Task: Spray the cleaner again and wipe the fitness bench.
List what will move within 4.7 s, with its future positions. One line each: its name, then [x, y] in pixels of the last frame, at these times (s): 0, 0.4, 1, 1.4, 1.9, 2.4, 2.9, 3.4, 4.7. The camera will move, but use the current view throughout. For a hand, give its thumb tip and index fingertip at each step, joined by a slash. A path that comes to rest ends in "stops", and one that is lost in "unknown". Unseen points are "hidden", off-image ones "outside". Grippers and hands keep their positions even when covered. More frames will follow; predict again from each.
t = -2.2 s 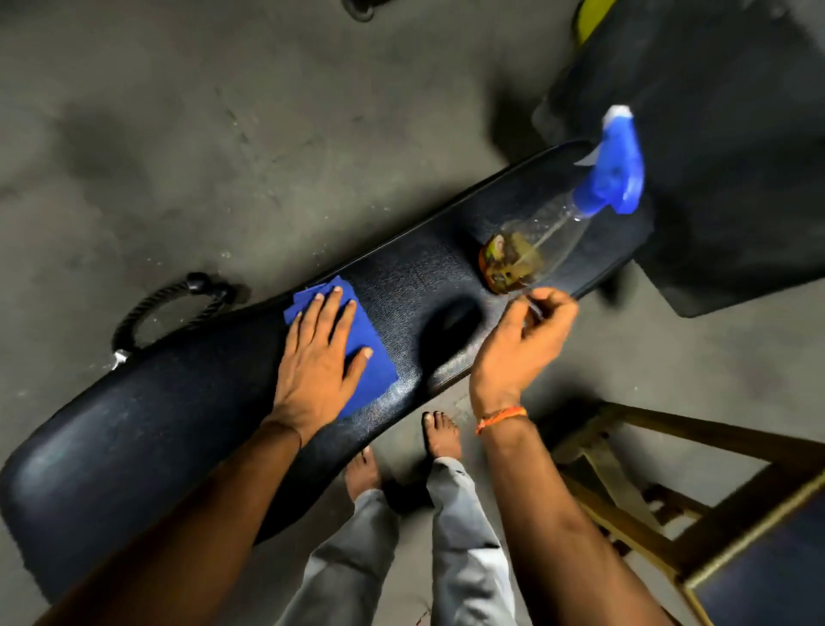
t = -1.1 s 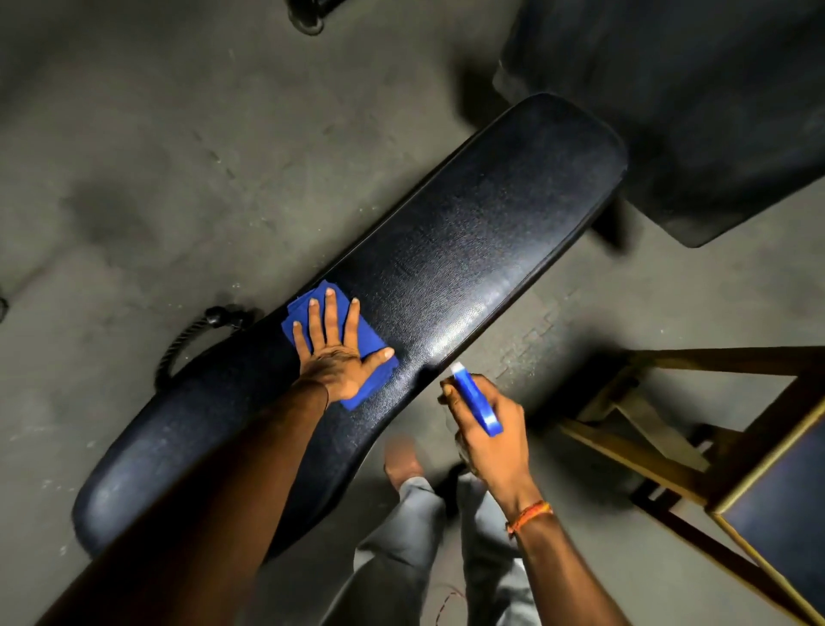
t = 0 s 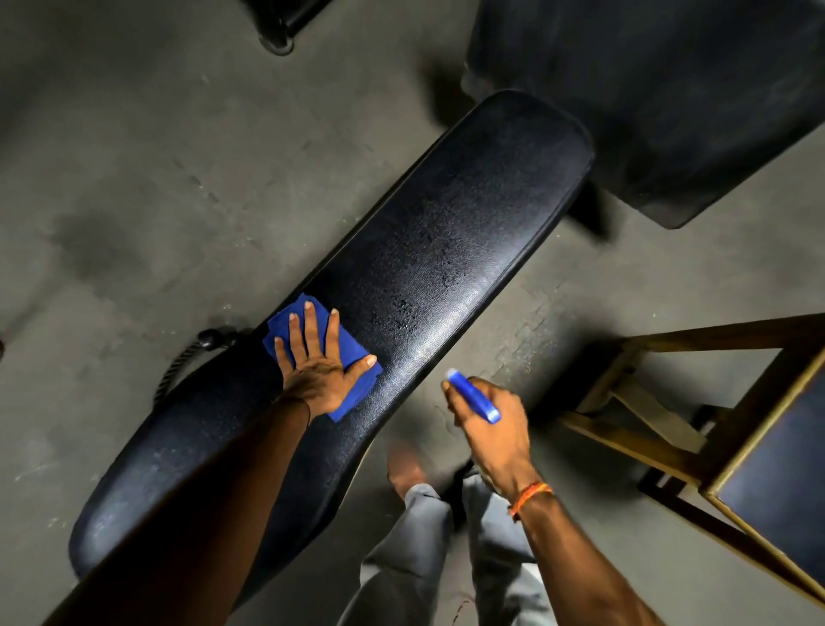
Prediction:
clear spray bottle with blue trigger head: [477, 416] [494, 393] [554, 356] [585, 314] [556, 359] [473, 396] [376, 382] [187, 443] [184, 487]
folded blue cloth: [322, 356] [322, 356] [322, 356] [322, 356] [322, 356] [322, 356] [322, 356] [322, 356] [353, 350]
left hand: [373, 359]/[331, 309] [377, 353]/[329, 308] [422, 336]/[383, 270] [422, 337]/[384, 271] [422, 337]/[382, 271] [404, 393]/[403, 345] [415, 427]/[370, 387] [266, 457]/[203, 438] [308, 375]/[287, 353]
right hand: [446, 380]/[456, 402] [471, 346]/[477, 372] [542, 291]/[535, 322] [592, 242]/[575, 273] [543, 298]/[536, 322] [439, 368]/[449, 387] [305, 381]/[323, 362] [373, 388]/[355, 382] [380, 371]/[367, 347]

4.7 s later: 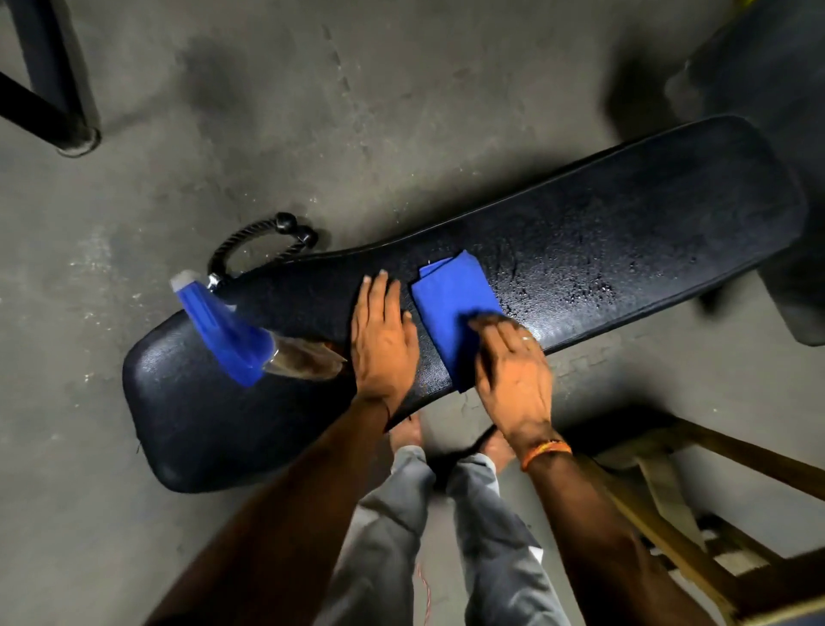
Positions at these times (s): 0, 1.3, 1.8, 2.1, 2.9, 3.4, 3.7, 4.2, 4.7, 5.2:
folded blue cloth: [460, 316] [486, 247] [512, 243] [550, 311] [579, 243] [572, 278] [549, 227] [594, 202] [631, 211] [653, 234]
left hand: [402, 317]/[390, 285] [402, 298]/[386, 261] [404, 300]/[388, 263] [404, 302]/[388, 263] [511, 240]/[496, 201] [511, 240]/[496, 200] [511, 241]/[496, 200] [511, 241]/[498, 201] [513, 241]/[496, 203] [595, 213]/[579, 170]
right hand: [481, 351]/[475, 320] [467, 226]/[476, 184] [494, 218]/[505, 180] [530, 298]/[535, 256] [569, 217]/[574, 179] [559, 256]/[559, 217] [546, 204]/[544, 171] [593, 175]/[596, 141] [633, 183]/[638, 148] [654, 200]/[660, 164]

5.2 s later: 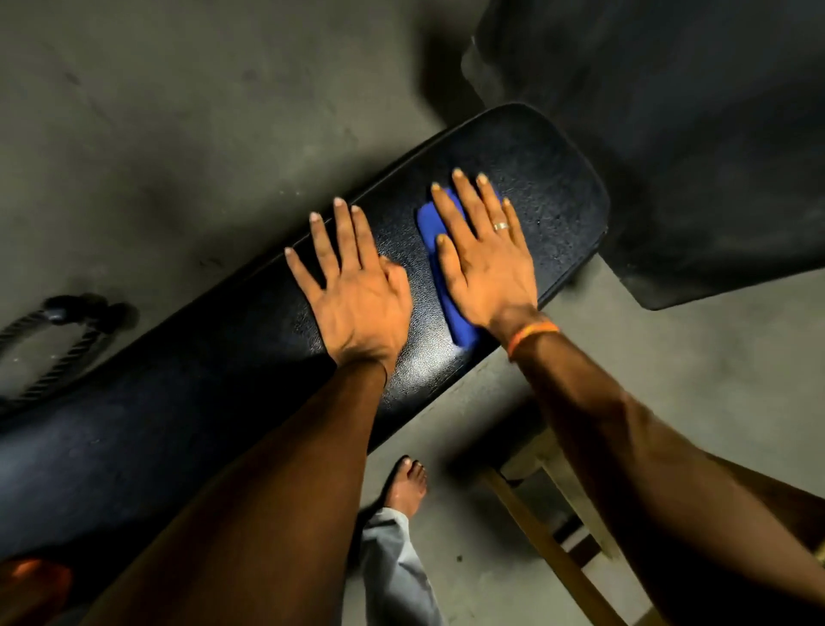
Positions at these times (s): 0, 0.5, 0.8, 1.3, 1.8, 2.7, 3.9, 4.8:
folded blue cloth: [460, 265] [474, 294] [451, 180] [498, 170] [503, 207] [511, 244] [462, 274] [368, 304]
left hand: [381, 261]/[347, 210] [378, 265]/[345, 209] [380, 266]/[347, 210] [378, 265]/[345, 210] [378, 264]/[345, 208] [379, 263]/[345, 209] [375, 276]/[345, 227] [320, 438]/[288, 387]
right hand: [440, 234]/[439, 184] [453, 274]/[454, 222] [429, 145]/[431, 104] [486, 133]/[494, 90] [477, 182]/[492, 136] [499, 218]/[523, 172] [442, 255]/[438, 201] [341, 292]/[338, 234]

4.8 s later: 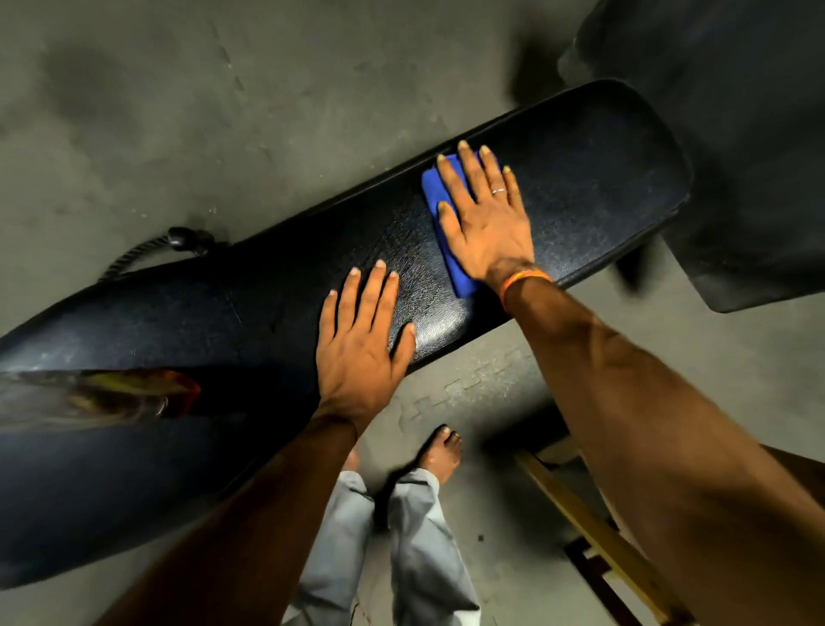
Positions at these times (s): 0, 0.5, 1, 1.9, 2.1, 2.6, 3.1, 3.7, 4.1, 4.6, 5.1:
clear spray bottle with blue trigger head: [64, 398] [64, 398] [64, 398] [64, 398] [64, 398] [64, 398] [64, 398] [64, 398] [64, 398] [64, 398] [91, 321]
folded blue cloth: [462, 223] [463, 253] [452, 199] [405, 253] [391, 221] [345, 236] [306, 262] [275, 275] [300, 373] [329, 383] [395, 448]
left hand: [404, 325]/[386, 278] [405, 234]/[373, 195] [404, 234]/[371, 194] [358, 314]/[331, 267] [359, 313]/[333, 264] [322, 347]/[294, 293] [302, 379]/[273, 329] [288, 408]/[264, 357] [258, 488]/[252, 425] [166, 430]/[42, 422] [137, 383]/[70, 363]
right hand: [443, 205]/[447, 160] [448, 231]/[450, 188] [437, 180]/[441, 137] [384, 232]/[389, 188] [368, 202]/[372, 160] [315, 215]/[320, 176] [277, 245]/[275, 203] [243, 260]/[240, 221] [283, 370]/[297, 301] [311, 393]/[344, 372] [379, 450]/[413, 407]

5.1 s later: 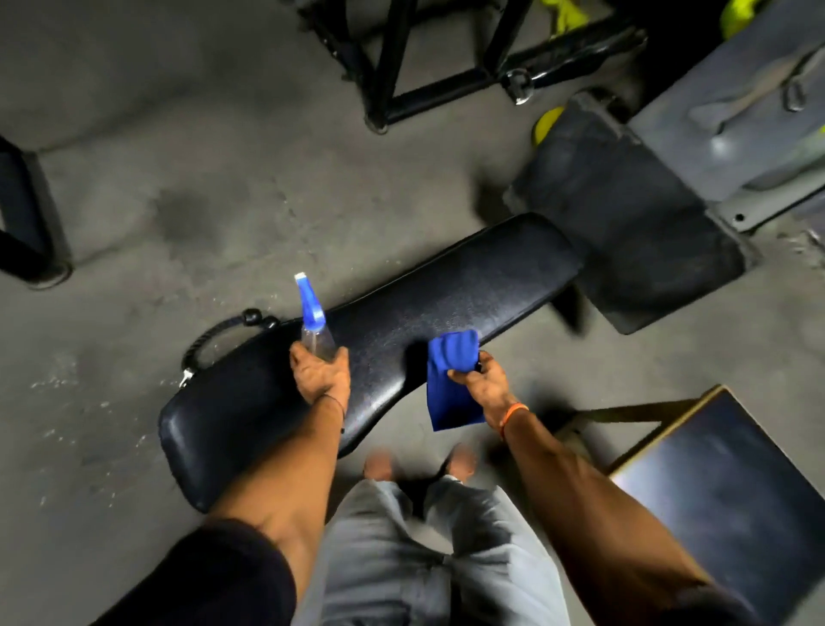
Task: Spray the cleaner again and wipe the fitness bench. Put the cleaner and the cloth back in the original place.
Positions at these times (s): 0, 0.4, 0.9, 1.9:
clear spray bottle with blue trigger head: [316, 330] [475, 323] [734, 431] [817, 476]
folded blue cloth: [455, 378] [559, 397] [763, 528] [780, 547]
left hand: [347, 351]/[310, 348] [484, 359]/[458, 342] [708, 467]/[683, 434] [770, 498]/[765, 457]
right hand: [449, 377]/[460, 360] [559, 388]/[569, 378] [773, 532]/[771, 513] [804, 584]/[803, 568]

